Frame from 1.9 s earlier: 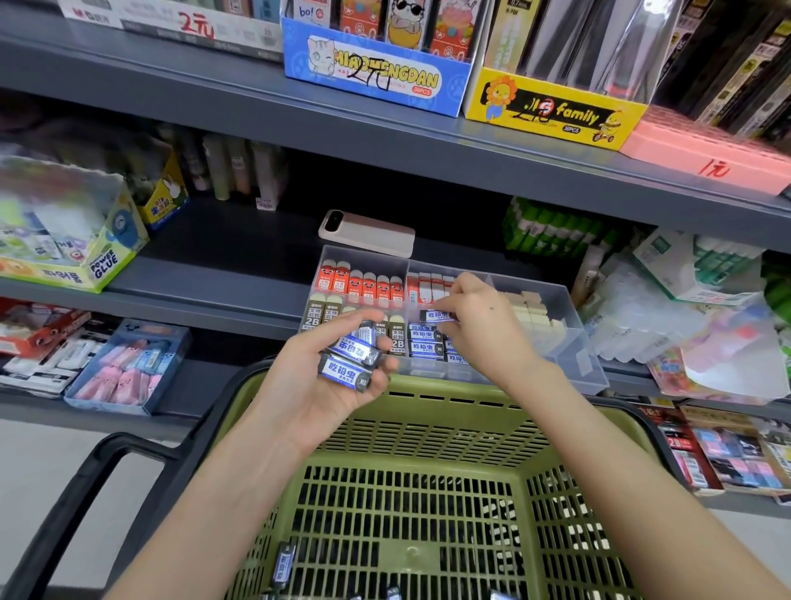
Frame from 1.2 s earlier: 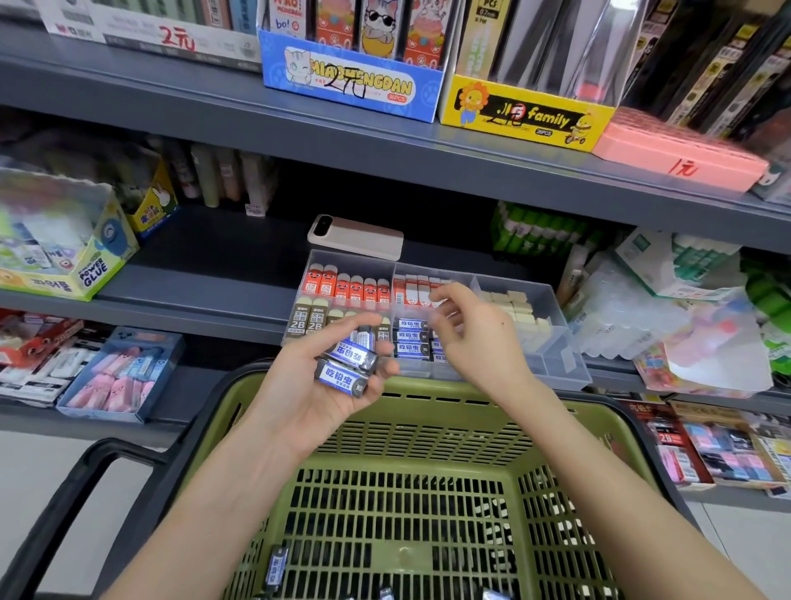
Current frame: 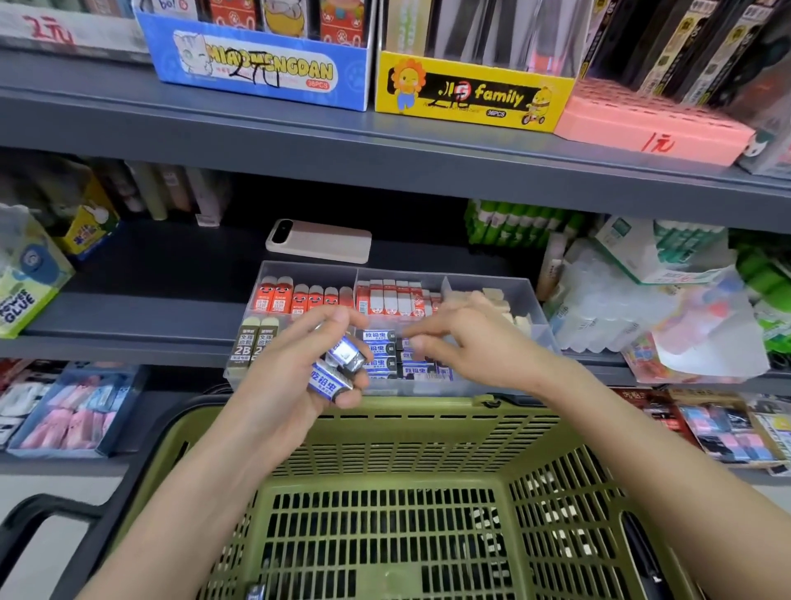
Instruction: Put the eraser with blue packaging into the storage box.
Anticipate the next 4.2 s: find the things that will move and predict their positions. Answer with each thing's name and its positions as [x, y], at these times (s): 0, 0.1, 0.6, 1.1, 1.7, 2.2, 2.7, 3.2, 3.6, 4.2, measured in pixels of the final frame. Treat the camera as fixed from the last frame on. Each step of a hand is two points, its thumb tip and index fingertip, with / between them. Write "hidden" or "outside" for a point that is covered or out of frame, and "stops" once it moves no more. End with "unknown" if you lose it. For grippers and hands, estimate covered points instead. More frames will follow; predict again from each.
blue-wrapped eraser: hidden hidden hidden hidden hidden [360, 384] [419, 333] [411, 347] hidden hidden
blue-wrapped eraser: [345, 354] [344, 356] [343, 361] [346, 364] [344, 356] [354, 362] [343, 362] [345, 352] [356, 358] [417, 345]
blue-wrapped eraser: [328, 381] [326, 383] [327, 385] [330, 389] [325, 385] [336, 400] [332, 405] [317, 403] [321, 406] [315, 365]
left hand: [350, 316]/[373, 329] [350, 319]/[374, 329] [350, 323]/[373, 333] [354, 330]/[376, 337] [338, 324]/[375, 330] [353, 335]/[366, 348] [341, 330]/[359, 342] [344, 343]/[370, 330] [352, 348]/[367, 351] [344, 373]/[351, 330]
right hand: [403, 333]/[390, 327] [418, 321]/[404, 323] [419, 356]/[413, 365] [399, 363]/[410, 354] [414, 348]/[421, 368] [361, 367]/[377, 372] [409, 322]/[419, 301] [417, 344]/[432, 350] [399, 324]/[392, 322] [426, 327]/[430, 335]

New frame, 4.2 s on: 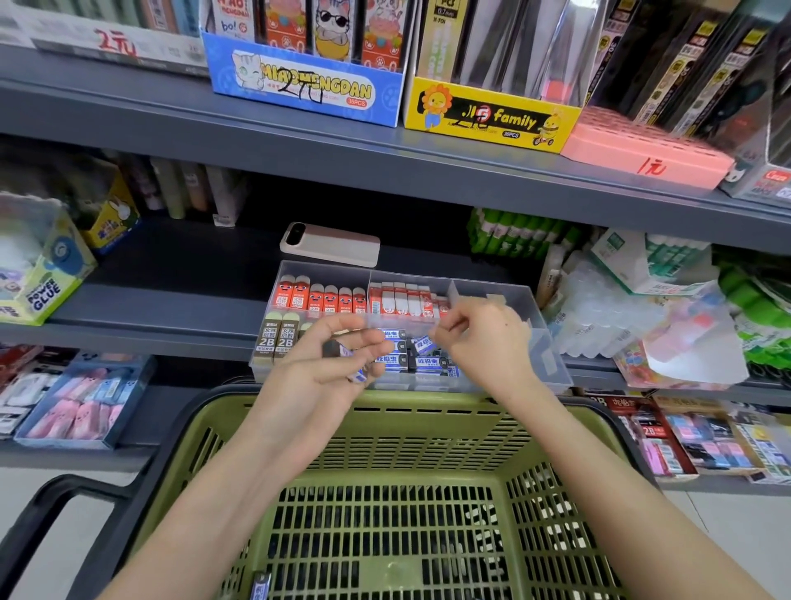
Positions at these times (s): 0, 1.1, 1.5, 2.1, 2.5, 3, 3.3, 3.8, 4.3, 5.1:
blue-wrapped eraser: [340, 355] [439, 329] [424, 335] stops
blue-wrapped eraser: hidden hidden hidden outside outside outside outside outside [354, 597] [455, 340]
blue-wrapped eraser: hidden hidden hidden outside outside outside [394, 538] [363, 508] [347, 474] [375, 443]
blue-wrapped eraser: hidden hidden hidden outside outside outside [360, 578] [342, 518] [331, 488] [342, 476]
blue-wrapped eraser: hidden hidden hidden outside hidden hidden hidden [327, 524] [312, 497] [331, 445]
left hand: [367, 363]/[373, 324] [420, 406]/[402, 364] [418, 408]/[401, 367] [387, 413]/[383, 390] [335, 527]/[342, 507] [334, 484]/[346, 482] [335, 511]/[340, 512] [371, 490]/[379, 491] [354, 461]/[355, 459] [383, 417]/[388, 407]
right hand: [436, 327]/[439, 335] [447, 323]/[453, 314] [440, 341]/[443, 329] [430, 422]/[434, 417] outside outside/[339, 589] [374, 549]/[372, 534] [425, 469]/[414, 482] outside/[348, 587] [446, 313]/[448, 317]

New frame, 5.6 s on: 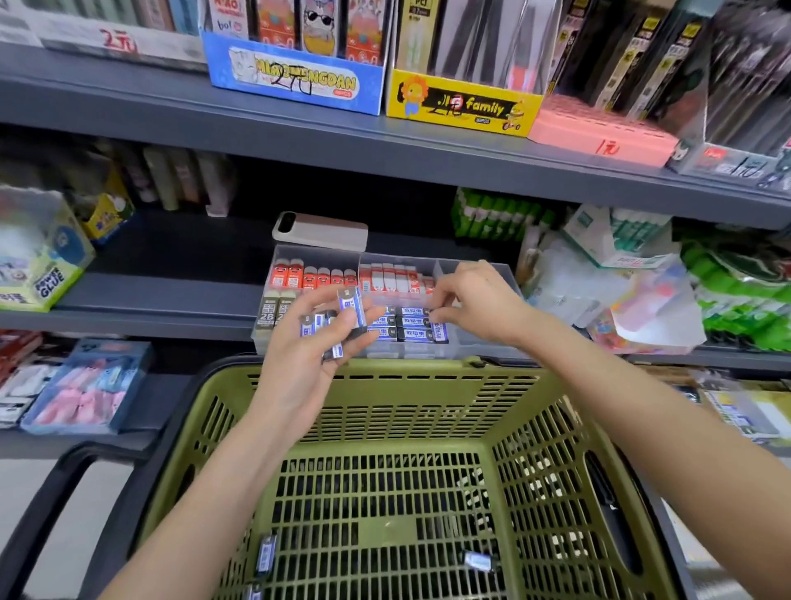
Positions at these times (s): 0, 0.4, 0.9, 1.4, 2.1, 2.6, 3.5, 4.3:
blue-wrapped eraser: [433, 314] [412, 310] hidden hidden hidden hidden hidden hidden
blue-wrapped eraser: [352, 308] [356, 315] [390, 322] [383, 330] hidden hidden hidden hidden
blue-wrapped eraser: [335, 348] [328, 361] [306, 337] [306, 331] [313, 339] [376, 300] [406, 312] hidden
blue-wrapped eraser: [313, 324] [304, 335] [291, 340] [286, 346] [292, 354] [269, 334] [337, 315] [380, 312]
left hand: [355, 312]/[350, 288] [343, 314]/[350, 313] [312, 304]/[325, 300] [303, 301]/[313, 296] [313, 309]/[320, 303] [301, 301]/[311, 299] [349, 321]/[354, 301] [367, 373]/[361, 330]
right hand: [427, 311]/[430, 306] [420, 289]/[416, 288] [392, 325]/[397, 310] [389, 328]/[377, 334] [392, 327]/[379, 323] [389, 306]/[385, 298] [347, 322]/[334, 335] [385, 294]/[392, 310]

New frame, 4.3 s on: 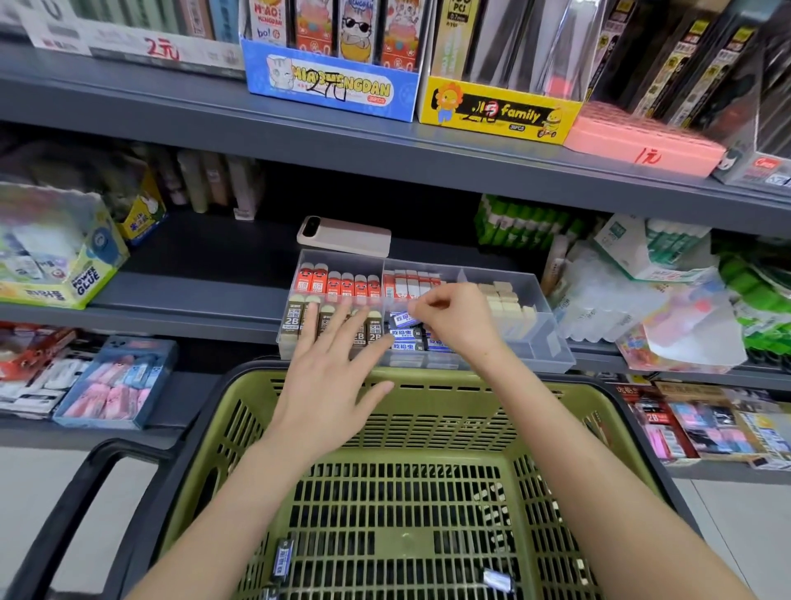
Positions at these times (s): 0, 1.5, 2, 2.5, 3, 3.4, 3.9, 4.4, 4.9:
blue-wrapped eraser: [283, 559] [283, 559] [283, 559] [283, 559] [283, 559] [283, 559] [283, 559] outside outside
blue-wrapped eraser: [269, 594] [269, 594] [269, 594] [269, 594] [269, 594] [269, 594] [269, 594] [269, 594] outside
blue-wrapped eraser: hidden outside outside outside outside outside [286, 538] [294, 570] outside
blue-wrapped eraser: hidden outside outside outside [349, 576] [215, 548] [105, 569] stops
blue-wrapped eraser: [498, 580] outside [409, 533] [340, 541] [343, 570] [236, 485] [147, 492] stops
left hand: [389, 381]/[384, 337] [372, 493]/[378, 471] [369, 490]/[370, 486] [364, 507]/[372, 519] [393, 502]/[402, 537] [223, 390]/[265, 444] [151, 393]/[177, 446] [184, 408]/[193, 427] [188, 413]/[197, 430]
right hand: [409, 301]/[415, 317] outside [409, 538]/[407, 538] outside [344, 562]/[341, 552] outside [282, 555]/[285, 538] [286, 599]/[290, 559] outside/[267, 592]

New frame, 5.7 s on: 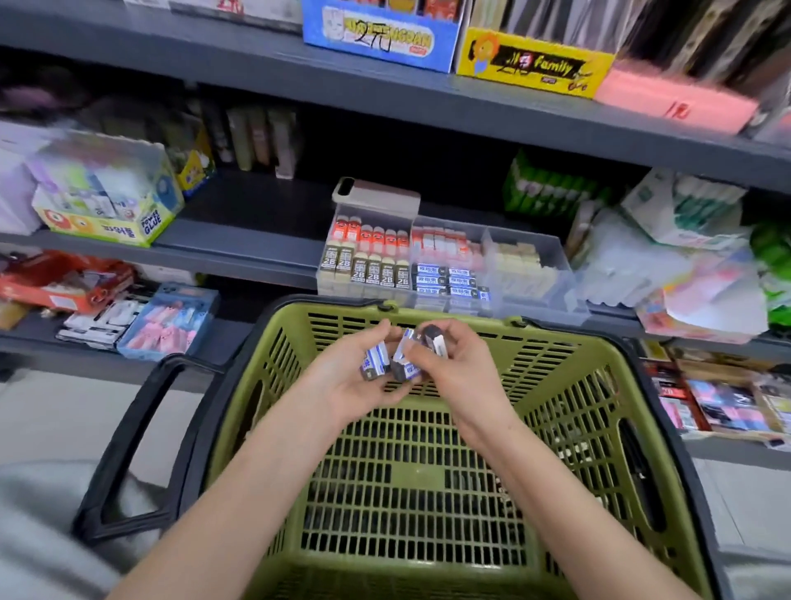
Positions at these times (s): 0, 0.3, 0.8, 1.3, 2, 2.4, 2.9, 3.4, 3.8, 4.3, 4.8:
blue-wrapped eraser: [404, 353] [423, 339] [403, 255] [382, 241] [391, 250] [406, 271] [411, 263] [423, 257] [458, 258] [466, 278] hidden
blue-wrapped eraser: [435, 341] [452, 324] [483, 245] [442, 251] [430, 261] stops
blue-wrapped eraser: [371, 364] [393, 355] [378, 274] hidden hidden hidden hidden hidden hidden hidden hidden
blue-wrapped eraser: [381, 356] [398, 350] [360, 252] [336, 250] [347, 259] [365, 266] [369, 270] [371, 275] [376, 276] [377, 266] [419, 268]
left hand: [395, 323]/[406, 338] [422, 325]/[431, 323] [393, 244]/[391, 242] [376, 239]/[372, 242] [387, 249]/[384, 254] [405, 261]/[405, 265] [404, 264]/[405, 265] [409, 280]/[409, 268] [413, 267]/[420, 275] [413, 271]/[410, 258] [461, 280]/[452, 270]
right hand: [403, 345]/[413, 332] [429, 316]/[421, 300] [463, 248]/[476, 256] [427, 248]/[439, 249] [439, 226]/[437, 254] [410, 262]/[406, 256] [481, 267]/[481, 273] [458, 266]/[454, 264] [466, 262]/[470, 250] [474, 273]/[472, 276] [454, 264]/[455, 262]

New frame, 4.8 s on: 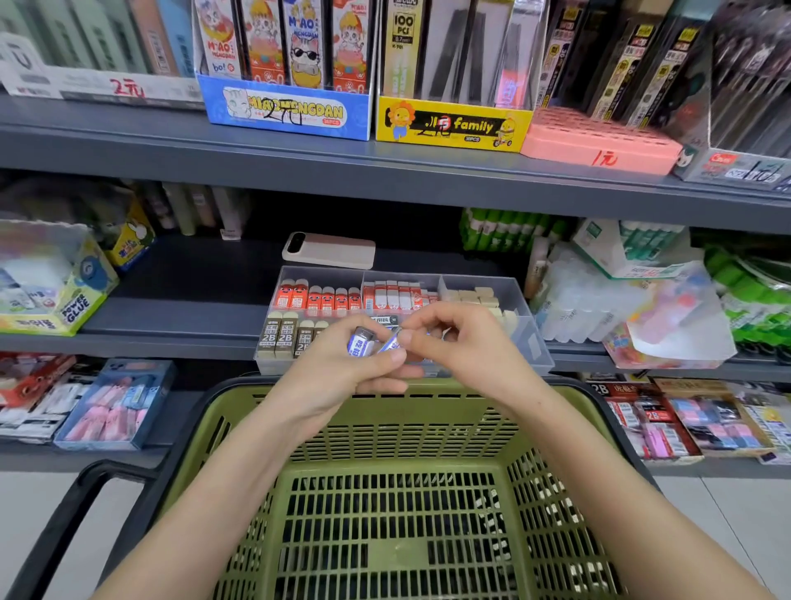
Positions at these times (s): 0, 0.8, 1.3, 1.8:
blue-wrapped eraser: [360, 343] [362, 338] [403, 318] [435, 307]
left hand: [405, 352]/[397, 341] [373, 328]/[377, 317] [411, 320]/[403, 303] [416, 364]/[407, 331]
right hand: [397, 335]/[397, 334] [431, 319]/[431, 319] [415, 324]/[400, 334] [445, 296]/[452, 301]

